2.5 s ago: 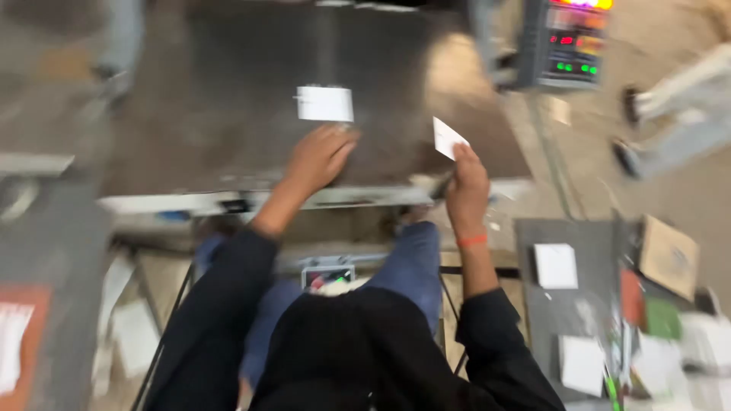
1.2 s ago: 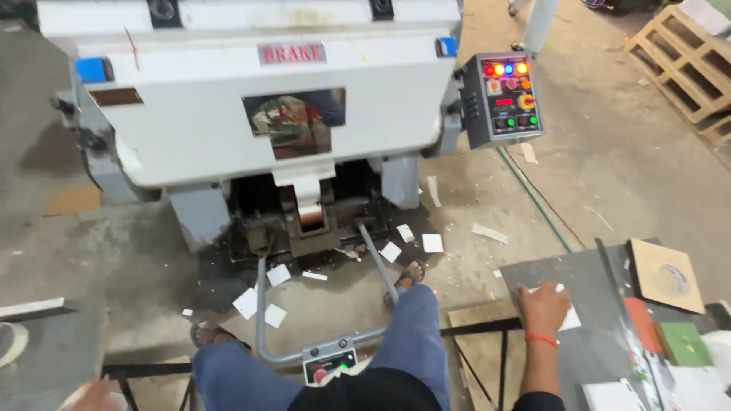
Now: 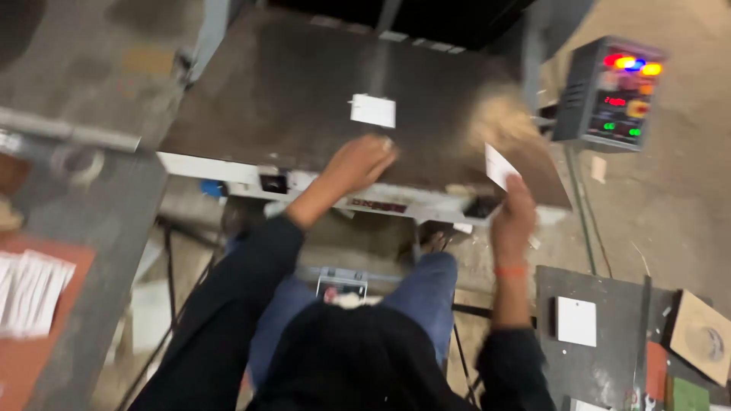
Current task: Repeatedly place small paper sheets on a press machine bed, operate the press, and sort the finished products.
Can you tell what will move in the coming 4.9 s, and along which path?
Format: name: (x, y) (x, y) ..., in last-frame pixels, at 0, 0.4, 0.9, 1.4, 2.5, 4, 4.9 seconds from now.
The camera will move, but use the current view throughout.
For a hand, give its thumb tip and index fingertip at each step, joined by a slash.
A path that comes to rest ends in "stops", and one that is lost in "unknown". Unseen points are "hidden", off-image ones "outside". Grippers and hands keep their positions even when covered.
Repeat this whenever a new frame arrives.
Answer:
small white paper card: (373, 111) (283, 221) hidden hidden hidden hidden hidden
small white paper card: (500, 168) (352, 145) (370, 83) (370, 83) (370, 83) hidden hidden
small white paper card: (577, 321) (577, 321) (577, 321) (615, 335) (540, 190) hidden (356, 62)
small white paper card: hidden hidden hidden hidden (585, 303) (582, 325) (595, 256)
left hand: (390, 170)/(389, 158) (283, 252)/(292, 233) unknown
right hand: (511, 206)/(507, 181) (362, 165)/(353, 150) (348, 120)/(352, 107) (586, 331)/(598, 340) (547, 223)/(545, 204) (554, 314)/(569, 320) (594, 273)/(592, 260)

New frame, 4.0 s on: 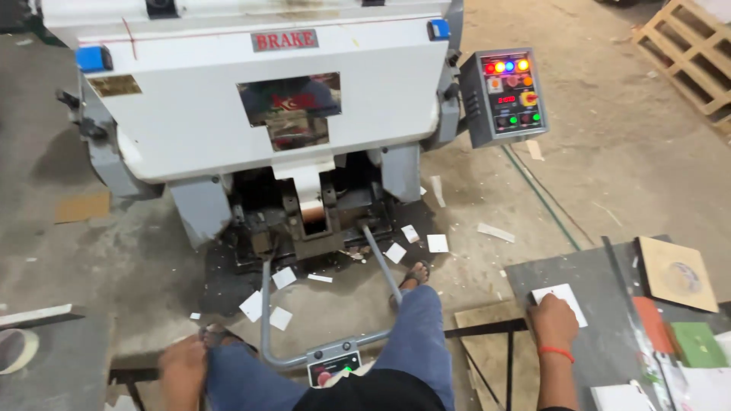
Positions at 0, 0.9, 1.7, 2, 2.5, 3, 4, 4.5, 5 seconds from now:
small white paper card: hidden (259, 135) outside hidden hidden hidden hidden hidden hidden
small white paper card: (560, 305) (543, 242) (258, 200) (179, 156) hidden hidden (247, 305) outside hidden
small white paper card: hidden (530, 316) (530, 316) (530, 316) (542, 310) (548, 298) (271, 231) (204, 153) (198, 152)
left hand: (204, 347)/(199, 339) (285, 299)/(278, 303) outside outside (191, 345)/(188, 338) (309, 364)/(308, 357) (256, 342)/(260, 312) outside (84, 406)/(78, 396)
right hand: (531, 304)/(547, 304) (547, 260)/(541, 248) (268, 212)/(268, 203) (200, 164)/(206, 146) (523, 313)/(543, 318) (532, 305)/(546, 298) (290, 247)/(276, 235) (205, 159)/(216, 143) (467, 278)/(477, 269)

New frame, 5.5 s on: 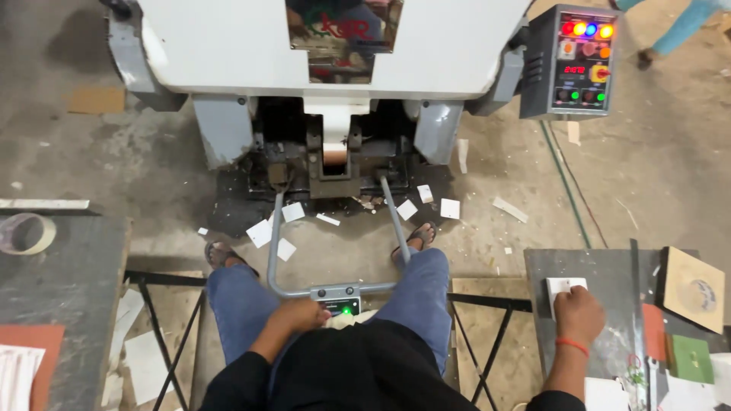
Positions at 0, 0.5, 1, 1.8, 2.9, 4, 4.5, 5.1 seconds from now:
small white paper card: (292, 66) (290, 63) (298, 214) outside hidden hidden hidden hidden
small white paper card: (568, 295) (550, 194) (300, 164) hidden hidden outside hidden hidden
small white paper card: hidden (482, 296) (482, 296) (482, 296) (558, 287) (263, 96) hidden hidden
small white paper card: hidden hidden hidden hidden (536, 295) (536, 295) (536, 295) (557, 299)
left hand: (327, 319)/(320, 314) (304, 222)/(308, 218) (312, 262)/(310, 226) outside (274, 281)/(283, 286) outside (96, 324)/(95, 312) (291, 285)/(295, 279)
right hand: (561, 294)/(564, 298) (567, 220)/(561, 207) (334, 179)/(318, 165) (373, 175)/(372, 168) (563, 311)/(565, 307) (279, 102)/(290, 95) (501, 237)/(522, 232) (552, 309)/(556, 317)

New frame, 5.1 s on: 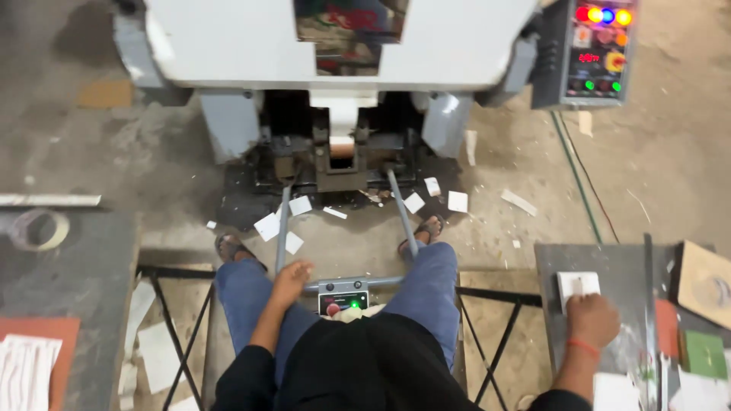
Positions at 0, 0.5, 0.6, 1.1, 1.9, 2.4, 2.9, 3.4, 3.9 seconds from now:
small white paper card: hidden (311, 47) (311, 47) (202, 236) hidden hidden hidden hidden hidden
small white paper card: (579, 289) (558, 213) (452, 153) (285, 132) hidden hidden hidden (286, 178) outside
small white paper card: hidden (507, 298) (507, 298) (507, 298) (507, 298) (550, 297) (577, 249) (310, 147) (280, 100)
left hand: (308, 268)/(312, 262) (330, 215)/(337, 217) (352, 164)/(358, 152) (222, 261)/(225, 248) (191, 297)/(194, 289) (299, 267)/(301, 261) (300, 242)/(295, 243) (333, 210)/(319, 169) outside
right hand: (572, 299)/(576, 307) (565, 236)/(564, 226) (481, 175)/(477, 157) (326, 149)/(311, 138) (505, 248)/(514, 239) (552, 293)/(561, 291) (595, 280)/(597, 276) (334, 166)/(329, 150) (292, 112)/(301, 96)

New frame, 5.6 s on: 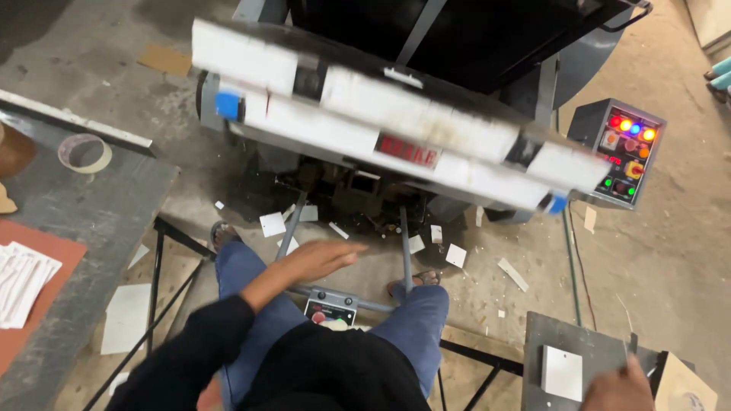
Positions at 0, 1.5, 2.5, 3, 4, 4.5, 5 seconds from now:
small white paper card: (563, 373) (568, 385) (450, 247) (388, 173) hidden hidden hidden
small white paper card: hidden hidden (562, 360) (562, 360) (562, 360) (563, 382) (594, 314)
left hand: (353, 260)/(363, 248) (168, 238)/(165, 226) (332, 272)/(336, 267) (388, 236)/(386, 191) (143, 255)/(140, 241) (334, 300)/(337, 293) (346, 246)/(351, 254)

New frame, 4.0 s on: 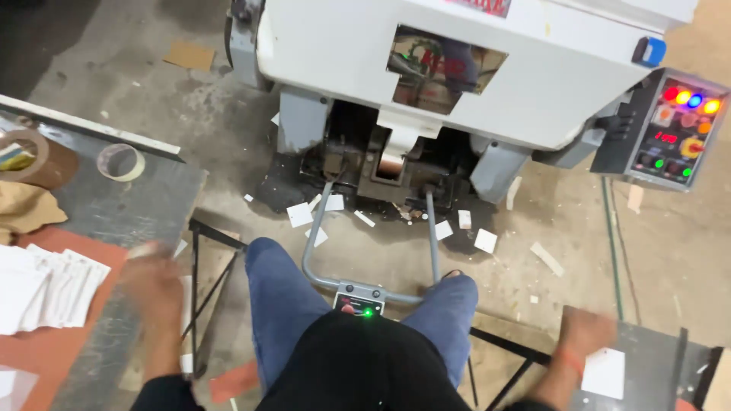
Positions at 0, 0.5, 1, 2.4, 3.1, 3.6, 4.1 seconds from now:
small white paper card: (603, 372) (602, 373) (645, 316) hidden hidden (442, 72) (384, 209)
small white paper card: hidden hidden (605, 365) (605, 365) (603, 373) (667, 329) (409, 172)
left hand: (176, 264)/(171, 251) (362, 294)/(364, 287) (376, 247)/(381, 253) (117, 287)/(104, 281) (351, 291)/(355, 290) (390, 253)/(402, 237) (377, 258)/(384, 224)
right hand: (574, 309)/(584, 314) (586, 372)/(592, 378) (630, 327)/(626, 329) (520, 232)/(526, 222) (587, 379)/(590, 383) (655, 351)/(647, 344) (415, 194)/(408, 173)

